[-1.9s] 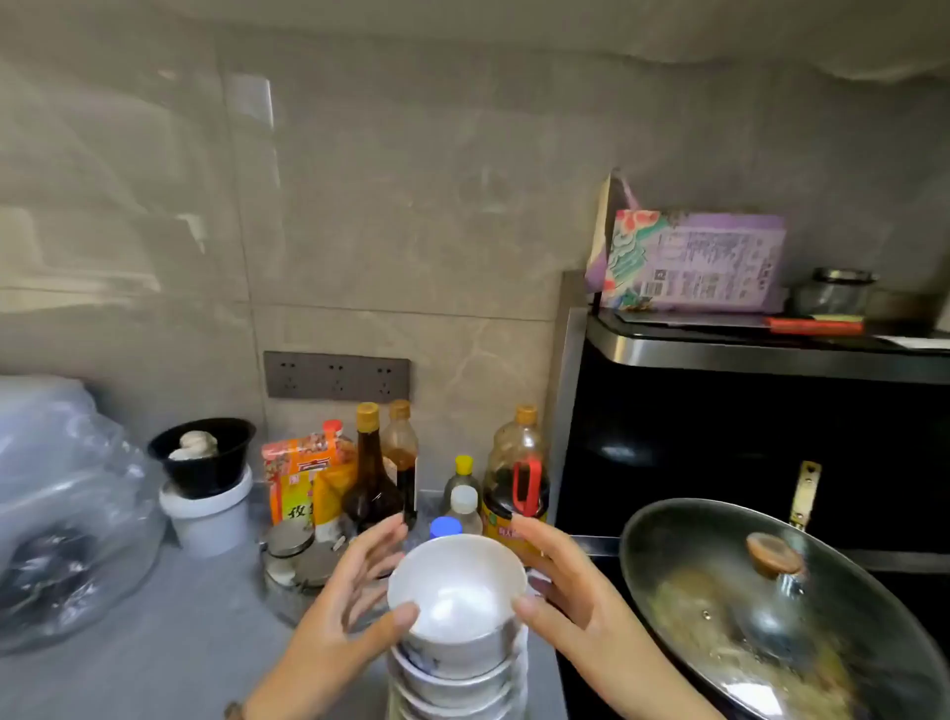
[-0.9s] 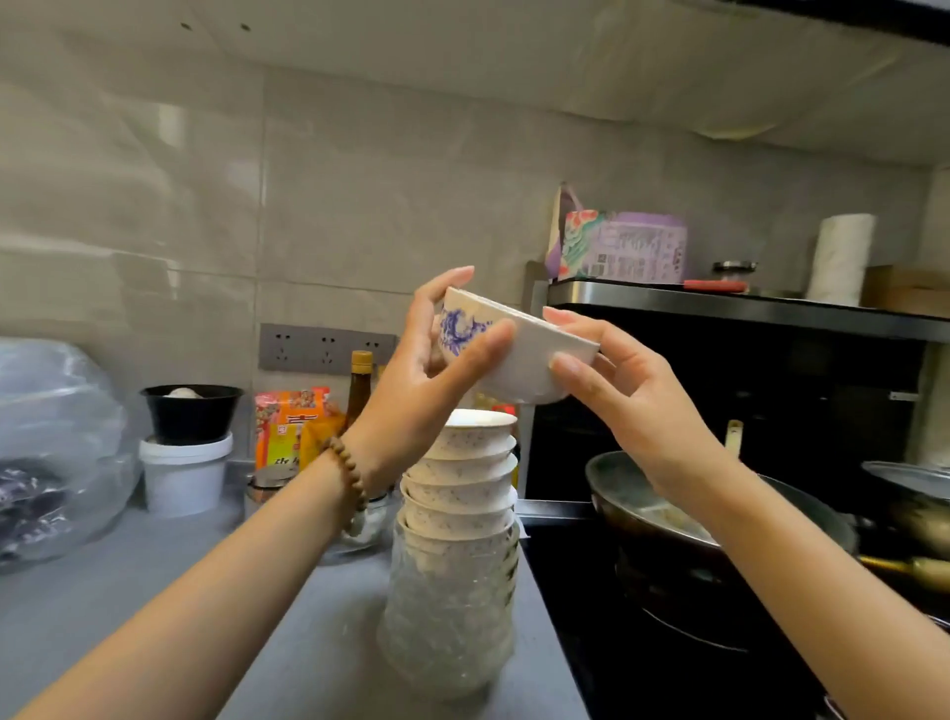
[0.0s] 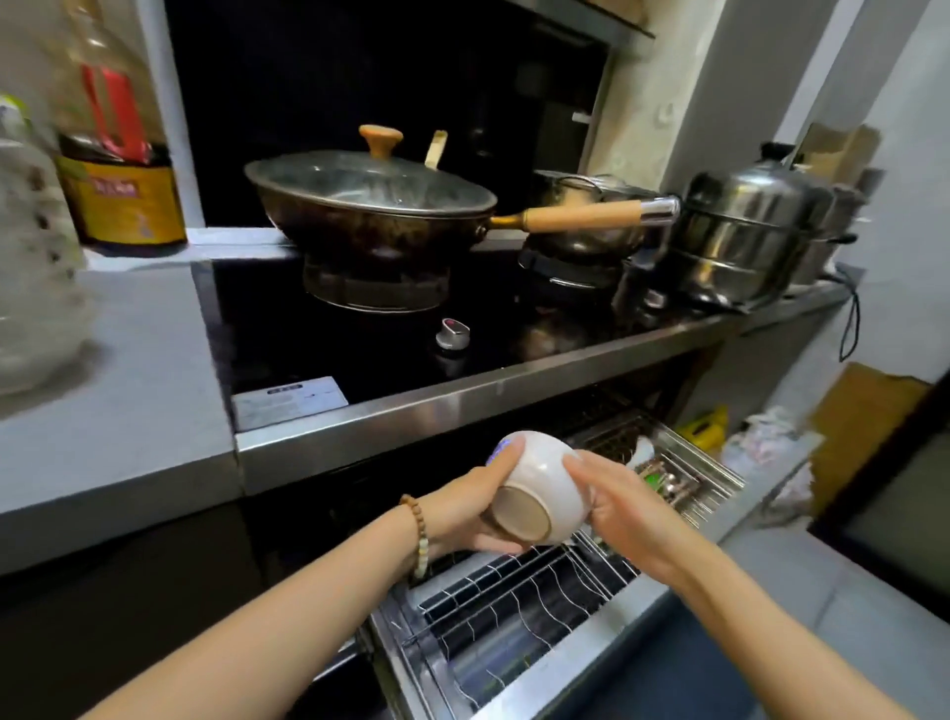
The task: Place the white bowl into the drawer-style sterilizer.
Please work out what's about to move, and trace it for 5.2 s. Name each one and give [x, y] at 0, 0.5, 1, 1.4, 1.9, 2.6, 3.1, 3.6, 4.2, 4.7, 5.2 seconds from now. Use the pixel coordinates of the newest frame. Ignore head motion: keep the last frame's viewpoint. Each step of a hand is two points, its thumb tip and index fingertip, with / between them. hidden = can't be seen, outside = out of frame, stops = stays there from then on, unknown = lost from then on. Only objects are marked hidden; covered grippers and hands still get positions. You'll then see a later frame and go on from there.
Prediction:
white bowl with blue pattern: [534, 487] [530, 523] [521, 546] [523, 546] [523, 533] [529, 520] stops
white ceramic bowl: outside outside outside outside outside outside outside outside outside [450, 178] [536, 467]
left hand: [527, 435]/[539, 472] [510, 495]/[501, 494] [522, 531]/[502, 504] [521, 527]/[503, 505] [523, 505]/[507, 493] [403, 128]/outside outside outside outside [435, 130]/[426, 131] [555, 482]/[522, 434]
right hand: [559, 457]/[532, 462] [535, 485]/[526, 488] [519, 501]/[513, 502] [521, 502]/[520, 508] [557, 478]/[554, 484] [451, 175]/[467, 104] outside outside outside [489, 168]/[455, 173] [556, 438]/[539, 449]

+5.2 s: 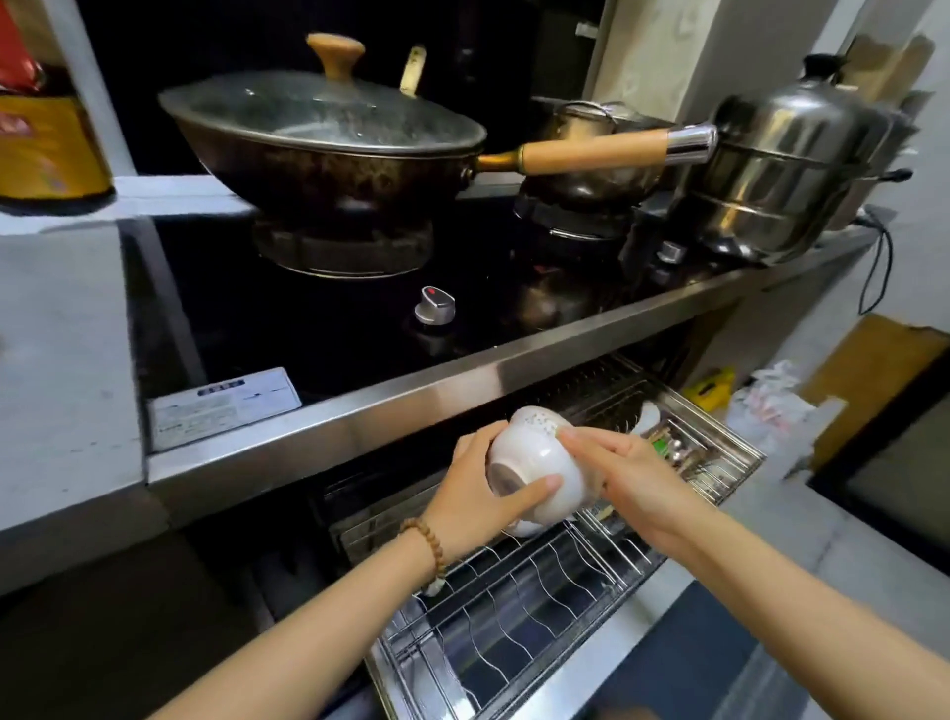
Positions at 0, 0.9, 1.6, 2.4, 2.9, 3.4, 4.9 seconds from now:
white ceramic bowl: [536, 466] [494, 518] [500, 513] [503, 502] stops
left hand: [558, 481]/[519, 421] [510, 541]/[476, 499] [515, 528]/[486, 498] [546, 473]/[524, 448] [473, 120]/outside unknown
right hand: [560, 431]/[539, 441] [508, 499]/[510, 501] [524, 502]/[527, 504] [583, 434]/[580, 431] [504, 194]/[530, 106] outside unknown

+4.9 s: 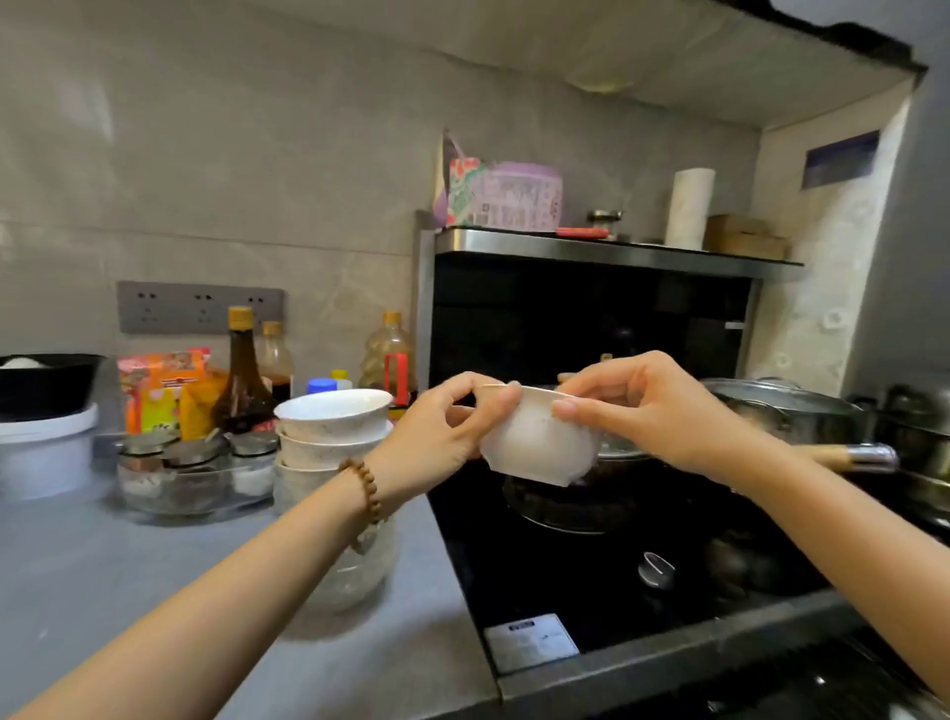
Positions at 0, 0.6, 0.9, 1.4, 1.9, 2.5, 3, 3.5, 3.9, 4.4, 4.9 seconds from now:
white ceramic bowl: [537, 435] outside outside outside outside outside outside outside stops
left hand: [514, 390]/[517, 405] outside/[736, 695] outside outside outside outside outside outside/[817, 661] [627, 497]/[598, 408] [341, 431]/[319, 374] [326, 423]/[328, 421]
right hand: [559, 406]/[539, 411] [788, 712]/[766, 718] outside outside outside outside outside [873, 695]/[876, 640] [648, 531]/[664, 450] [411, 448]/[436, 389] [360, 431]/[364, 398]

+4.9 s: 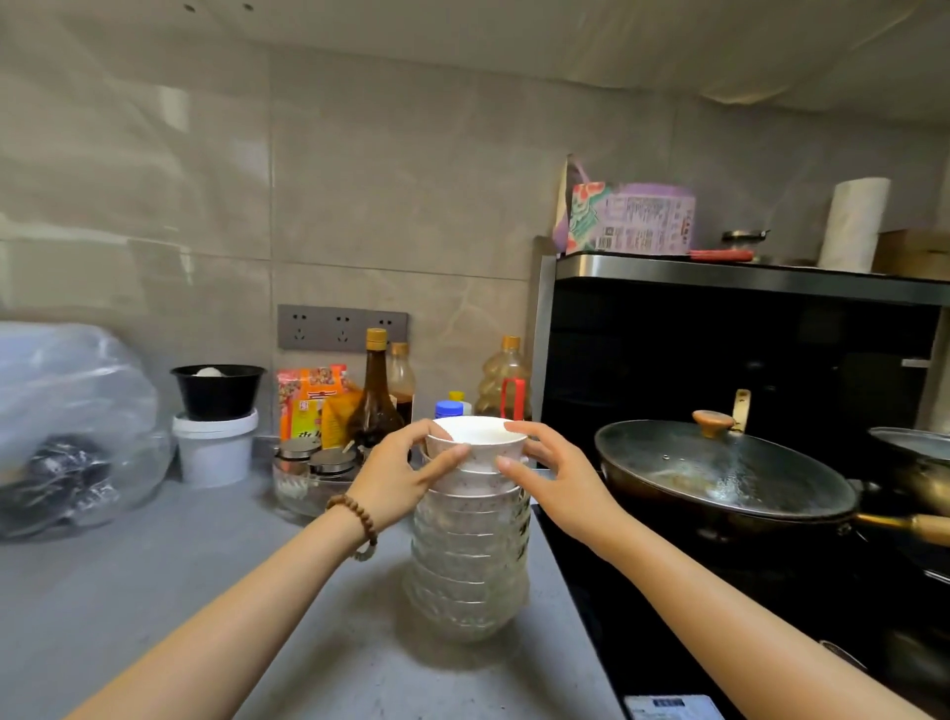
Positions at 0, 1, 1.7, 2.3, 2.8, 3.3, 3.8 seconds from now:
white ceramic bowl: [475, 445] [884, 674] outside outside outside outside outside
left hand: [468, 447]/[465, 443] [833, 602]/[834, 599] outside outside outside outside outside
right hand: [496, 456]/[497, 423] outside/[904, 664] outside outside outside outside outside

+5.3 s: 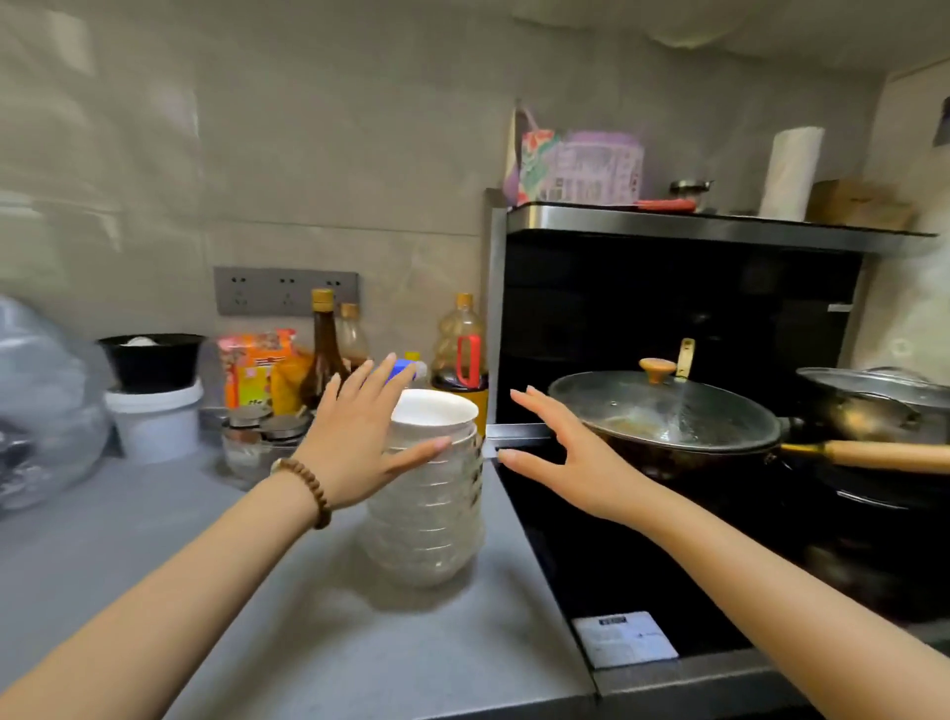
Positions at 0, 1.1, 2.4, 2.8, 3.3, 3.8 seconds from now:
white ceramic bowl: [430, 416] [436, 385] outside outside outside outside
left hand: [448, 435]/[418, 361] [431, 392]/[424, 368] outside outside outside outside
right hand: [499, 450]/[508, 380] [469, 393]/[464, 374] outside outside outside outside

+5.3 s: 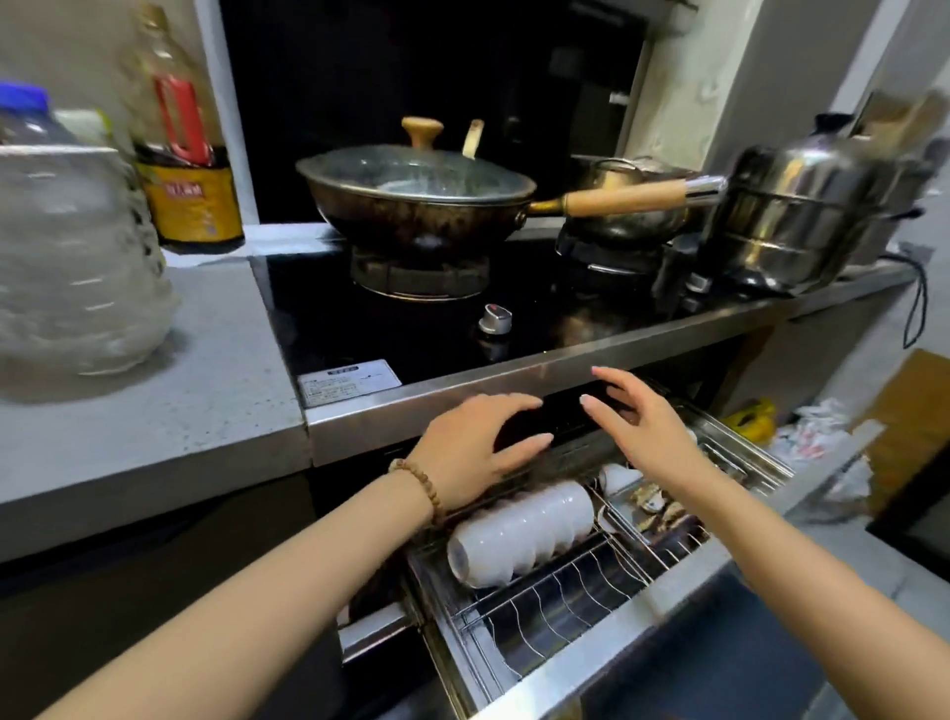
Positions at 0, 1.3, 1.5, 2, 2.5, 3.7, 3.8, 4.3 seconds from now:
white ceramic bowl: [59, 178] outside outside [35, 36] [453, 340] [461, 545] [462, 547] [462, 567]
left hand: [550, 434]/[545, 395] outside outside outside [433, 293]/[430, 255] [468, 563]/[440, 507] [467, 561]/[440, 509] [464, 569]/[441, 527]
right hand: [583, 399]/[586, 365] [23, 158]/[24, 160] [22, 152]/[27, 146] outside [480, 320]/[447, 320] [469, 512]/[464, 516] [468, 513]/[465, 520] [463, 532]/[462, 539]

